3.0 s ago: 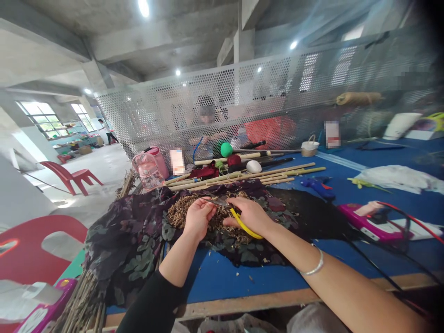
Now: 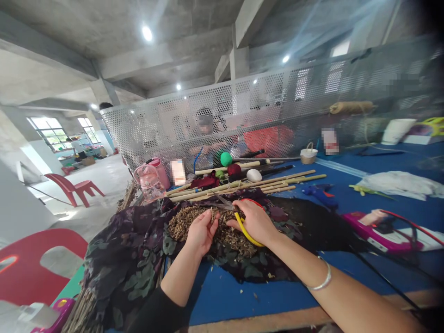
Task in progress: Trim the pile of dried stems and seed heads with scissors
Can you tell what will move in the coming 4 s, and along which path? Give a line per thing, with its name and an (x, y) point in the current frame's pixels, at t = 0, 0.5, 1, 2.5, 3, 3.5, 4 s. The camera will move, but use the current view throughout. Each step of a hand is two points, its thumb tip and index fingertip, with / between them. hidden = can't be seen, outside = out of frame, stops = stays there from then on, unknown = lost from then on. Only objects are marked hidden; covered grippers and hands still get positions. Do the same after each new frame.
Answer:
yellow-handled scissors: (236, 213) (235, 214) (235, 214) (235, 216) (233, 221) stops
left hand: (210, 212)/(211, 210) (211, 213)/(213, 211) (212, 212)/(216, 213) (218, 213)/(221, 216) (219, 216)/(224, 217) (219, 216)/(221, 224) (218, 215)/(218, 220)
right hand: (229, 220)/(233, 205) (229, 221)/(232, 205) (229, 221)/(231, 206) (227, 229)/(227, 209) (224, 238)/(223, 214) (224, 235)/(225, 217) (227, 234)/(230, 222)

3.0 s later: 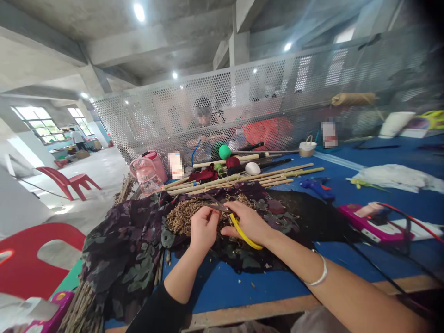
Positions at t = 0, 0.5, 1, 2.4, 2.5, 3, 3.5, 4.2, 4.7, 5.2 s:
right hand: (222, 231)/(222, 207) (222, 228)/(223, 210) (225, 228)/(228, 215) (222, 229)/(223, 212) (222, 231)/(223, 209) (223, 228)/(224, 213) (225, 225)/(227, 215) (223, 229)/(224, 212) (224, 225)/(226, 210) (225, 223)/(226, 206)

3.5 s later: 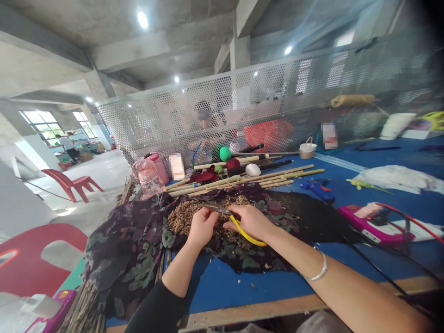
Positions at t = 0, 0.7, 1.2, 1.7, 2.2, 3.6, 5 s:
yellow-handled scissors: (232, 216) (230, 216) (231, 214) (232, 213) (232, 216) (254, 192) (255, 196)
left hand: (219, 211)/(218, 217) (221, 210)/(221, 215) (215, 208)/(215, 214) (217, 207)/(217, 211) (219, 209)/(218, 210) (203, 200)/(205, 196) (213, 201)/(218, 202)
right hand: (225, 224)/(227, 215) (223, 229)/(224, 211) (224, 224)/(226, 210) (225, 222)/(226, 206) (223, 234)/(223, 207) (244, 196)/(247, 186) (243, 199)/(244, 188)

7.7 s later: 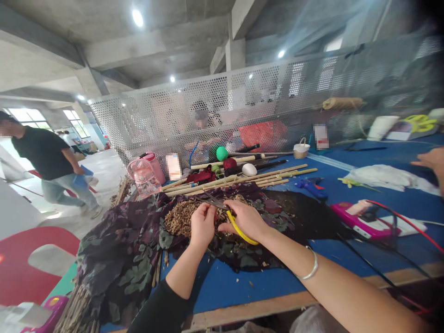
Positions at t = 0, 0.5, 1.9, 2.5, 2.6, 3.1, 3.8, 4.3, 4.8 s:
yellow-handled scissors: (228, 213) (229, 215) (229, 213) (229, 211) (228, 213) (228, 213) (228, 214) (236, 205) (253, 192)
left hand: (214, 205)/(217, 211) (215, 207)/(217, 208) (217, 207)/(218, 212) (214, 204)/(215, 209) (216, 205)/(216, 208) (217, 207)/(220, 208) (216, 207)/(218, 214) (208, 209)/(210, 215) (208, 215)/(213, 212)
right hand: (221, 225)/(222, 204) (221, 226)/(222, 209) (222, 222)/(225, 213) (222, 223)/(224, 207) (221, 227)/(222, 207) (220, 228)/(221, 207) (221, 224)/(222, 213) (227, 211)/(228, 200) (241, 194)/(242, 191)

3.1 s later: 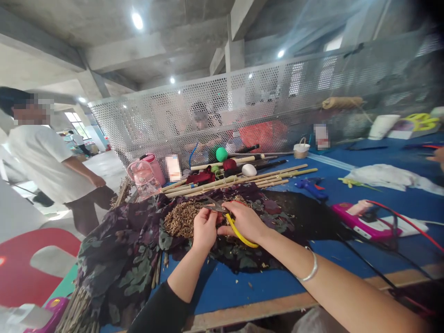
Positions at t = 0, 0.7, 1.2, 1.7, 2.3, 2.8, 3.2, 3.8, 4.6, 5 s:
yellow-handled scissors: (228, 215) (228, 215) (235, 206) (252, 193) (242, 200) (230, 214) (231, 212) (229, 215) (240, 202) (242, 199)
left hand: (217, 208)/(219, 209) (215, 209)/(217, 215) (207, 211)/(210, 216) (208, 216)/(212, 213) (209, 207)/(211, 210) (214, 209)/(216, 215) (213, 208)/(217, 212) (211, 209)/(215, 209) (206, 208)/(209, 214) (210, 206)/(213, 212)
right hand: (220, 230)/(221, 208) (220, 225)/(222, 215) (226, 213)/(227, 201) (241, 195)/(241, 192) (232, 205)/(234, 196) (222, 226)/(223, 206) (223, 226)/(223, 204) (222, 227)/(223, 208) (231, 207)/(233, 198) (233, 209)/(234, 195)

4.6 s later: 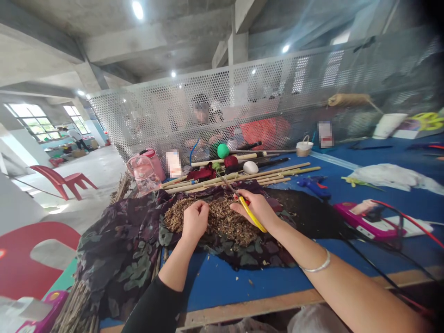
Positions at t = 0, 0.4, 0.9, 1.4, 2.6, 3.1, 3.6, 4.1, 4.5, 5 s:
yellow-handled scissors: (241, 199) (243, 197) (233, 212) (231, 213) (249, 201) (249, 201) (247, 202) (247, 202) (245, 203) (235, 212)
left hand: (206, 205)/(210, 211) (211, 203)/(214, 209) (216, 208)/(219, 214) (216, 210)/(219, 218) (219, 216)/(222, 213) (214, 211)/(218, 205) (215, 211)/(219, 210) (221, 215)/(222, 214) (213, 202)/(214, 202) (222, 205)/(224, 209)
right hand: (232, 205)/(234, 195) (234, 206)/(236, 192) (226, 229)/(224, 204) (225, 222)/(225, 208) (240, 203)/(243, 194) (240, 204)/(242, 195) (239, 206)/(240, 196) (239, 206)/(240, 196) (237, 208)/(239, 196) (227, 224)/(229, 202)

